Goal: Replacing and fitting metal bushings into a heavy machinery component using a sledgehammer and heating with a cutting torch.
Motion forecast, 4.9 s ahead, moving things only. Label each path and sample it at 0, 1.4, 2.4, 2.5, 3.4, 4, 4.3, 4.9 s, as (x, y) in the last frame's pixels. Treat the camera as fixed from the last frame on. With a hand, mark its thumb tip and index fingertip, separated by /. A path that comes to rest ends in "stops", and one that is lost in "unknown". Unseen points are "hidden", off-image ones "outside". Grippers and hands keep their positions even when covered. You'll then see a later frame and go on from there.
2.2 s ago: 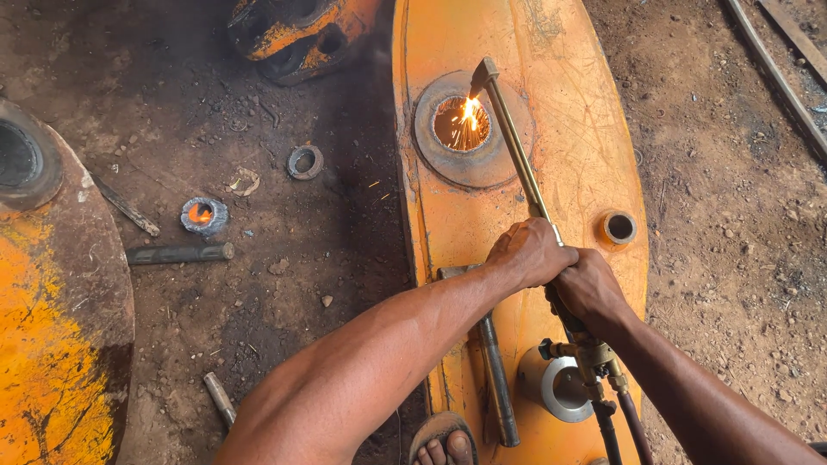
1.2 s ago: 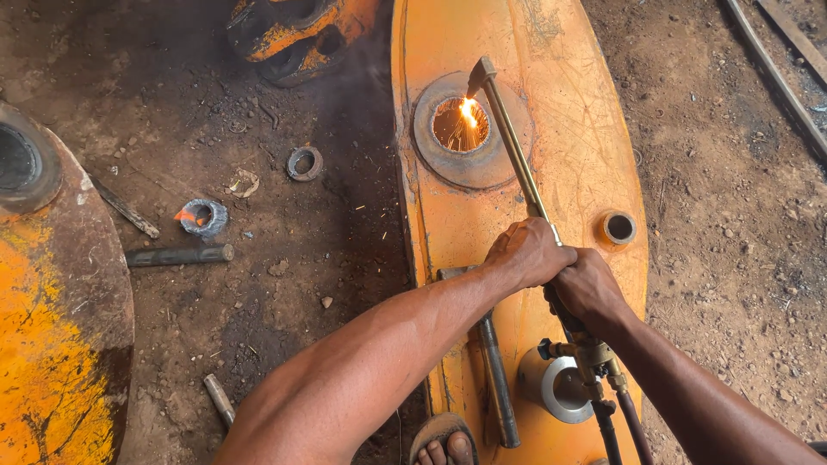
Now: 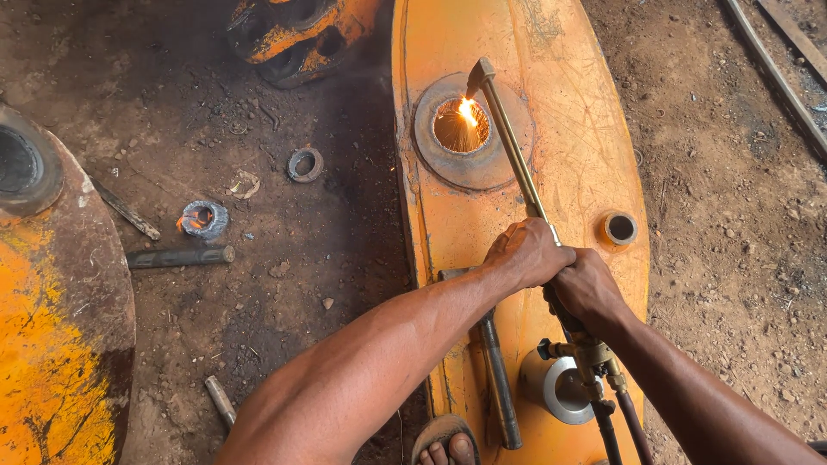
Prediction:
brass cutting torch: (538, 220) (537, 220) (580, 217) (597, 218) (779, 207) (788, 165) (775, 182) (781, 160)
large shiny steel bushing: (560, 385) (560, 385) hidden hidden hidden (519, 102) (500, 110) (501, 96)
left hand: (570, 256)/(541, 258) (569, 255)/(540, 258) (596, 258)/(557, 243) (601, 263)/(565, 243) (587, 348)/(593, 333) (509, 140)/(501, 76) (486, 127)/(498, 84) (485, 132)/(499, 85)
right hand: (544, 265)/(548, 287) (544, 266)/(549, 287) (568, 277)/(571, 277) (583, 264)/(583, 260) (756, 282)/(767, 272) (755, 241)/(760, 221) (748, 249)/(755, 234) (761, 236)/(761, 218)

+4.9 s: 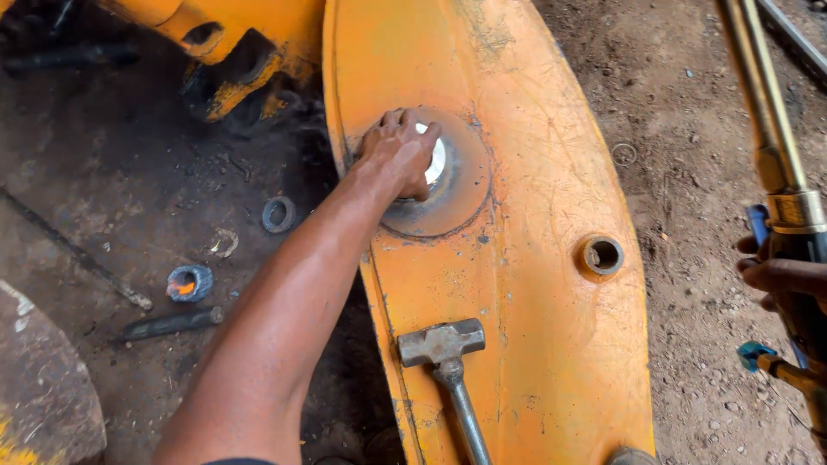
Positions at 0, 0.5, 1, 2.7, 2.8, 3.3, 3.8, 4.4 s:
brass cutting torch: (784, 181) (728, 115) (676, 55) hidden hidden hidden outside (563, 213)
large shiny steel bushing: (425, 161) (392, 154) (404, 123) (400, 126) (400, 126) (412, 128) (471, 243) (551, 398)
left hand: (417, 200)/(429, 140) (388, 128)/(358, 115) (425, 123)/(406, 156) (418, 136)/(391, 162) (425, 135)/(395, 146) (445, 119)/(442, 99) (579, 354)/(590, 317) (544, 410)/(544, 391)

